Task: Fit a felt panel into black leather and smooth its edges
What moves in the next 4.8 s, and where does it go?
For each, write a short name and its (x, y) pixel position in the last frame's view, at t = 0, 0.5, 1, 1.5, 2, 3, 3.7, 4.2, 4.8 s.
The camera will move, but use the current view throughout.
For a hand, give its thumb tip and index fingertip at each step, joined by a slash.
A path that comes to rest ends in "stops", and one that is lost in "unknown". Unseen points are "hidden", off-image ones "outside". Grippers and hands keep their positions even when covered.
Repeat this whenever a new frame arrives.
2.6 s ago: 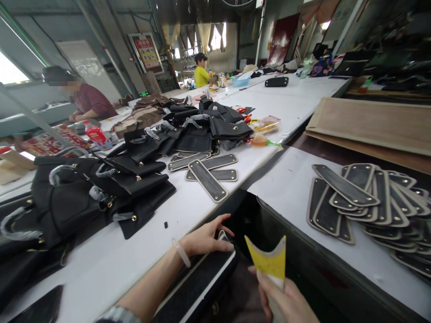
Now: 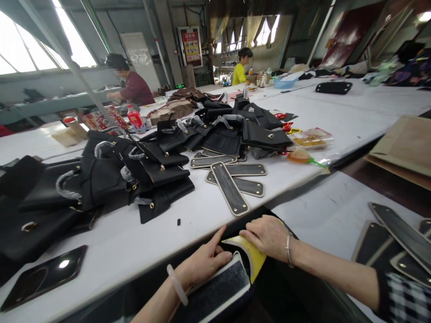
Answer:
yellow notched scraper: (253, 250) (251, 247) (253, 253) (254, 258) (256, 276) (248, 246) (240, 247) (238, 245) (173, 280)
black leather bag with white-edged base: (215, 293) (218, 292) (218, 295) (218, 296) (211, 304) (212, 294) (207, 297) (214, 292) (202, 301)
left hand: (230, 256)/(224, 228) (234, 257)/(242, 246) (234, 257)/(241, 259) (234, 257)/(238, 265) (234, 258)/(240, 270) (234, 260)/(236, 267) (141, 287)/(161, 272) outside/(156, 306) outside/(122, 316)
right hand: (242, 231)/(252, 241) (231, 233)/(245, 237) (232, 235)/(246, 241) (233, 236)/(246, 244) (236, 250)/(248, 260) (234, 248)/(233, 247) (228, 252)/(230, 255) (229, 258)/(229, 253) (149, 284)/(168, 272)

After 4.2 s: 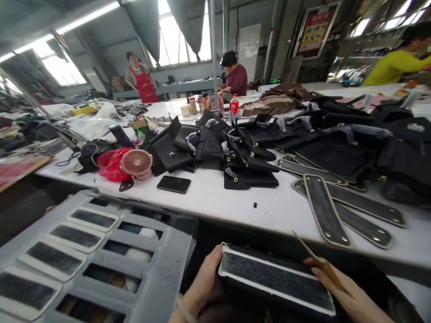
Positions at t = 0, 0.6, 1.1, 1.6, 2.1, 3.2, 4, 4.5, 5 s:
yellow notched scraper: (326, 268) (244, 241) (230, 235) (233, 237) (238, 242) (303, 272) (226, 303) (224, 295) (223, 292)
black leather bag with white-edged base: (275, 281) (267, 276) (255, 271) (250, 271) (253, 272) (267, 274) (273, 277) stops
left hand: (221, 247)/(232, 247) (216, 247)/(204, 234) (218, 249)/(211, 235) (219, 250)/(217, 240) (221, 251)/(224, 238) (222, 240)/(228, 239) unknown
right hand: (312, 270)/(304, 266) (228, 229)/(240, 234) (211, 235)/(223, 230) (214, 237)/(225, 231) (219, 238)/(229, 236) (292, 255)/(288, 266) (217, 285)/(203, 307) (220, 279)/(201, 298) (222, 277)/(202, 302)

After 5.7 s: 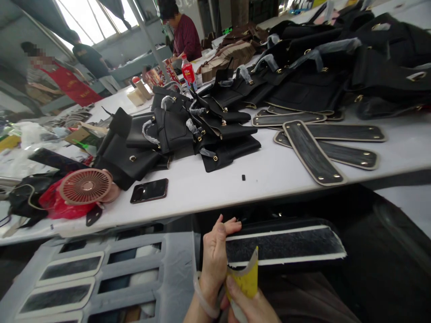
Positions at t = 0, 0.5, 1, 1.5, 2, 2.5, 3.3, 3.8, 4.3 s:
yellow notched scraper: (242, 287) (246, 279) (300, 224) (269, 148) (273, 158) stops
black leather bag with white-edged base: (284, 246) (288, 245) (270, 247) (286, 250) (286, 248) (284, 247) (285, 251) (282, 252) (279, 255)
left hand: (221, 224)/(241, 228) (228, 218)/(241, 227) (212, 255)/(216, 235) (223, 258)/(216, 235) (221, 245)/(224, 230) (222, 241)/(227, 230) (225, 241)/(233, 232) (226, 234)/(230, 227) (225, 236)/(224, 219)
right hand: (231, 276)/(222, 311) (233, 267)/(226, 305) (279, 202)/(270, 209) (267, 154)/(269, 146) (294, 185)/(286, 183) (310, 208)/(297, 217) (314, 206)/(299, 219) (334, 207)/(310, 217) (326, 225)/(306, 210)

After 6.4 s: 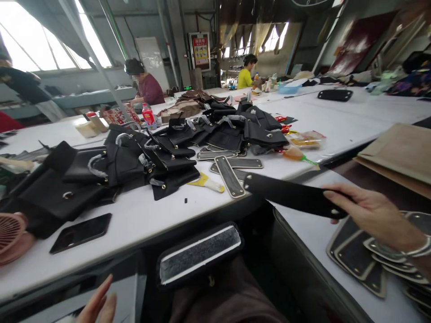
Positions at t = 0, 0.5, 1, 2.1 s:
black studded base panel: (295, 196) (216, 286) (206, 263) (206, 254)
right hand: (321, 196)/(318, 194) (246, 257)/(247, 259) (236, 236)/(247, 249) (232, 227)/(244, 241)

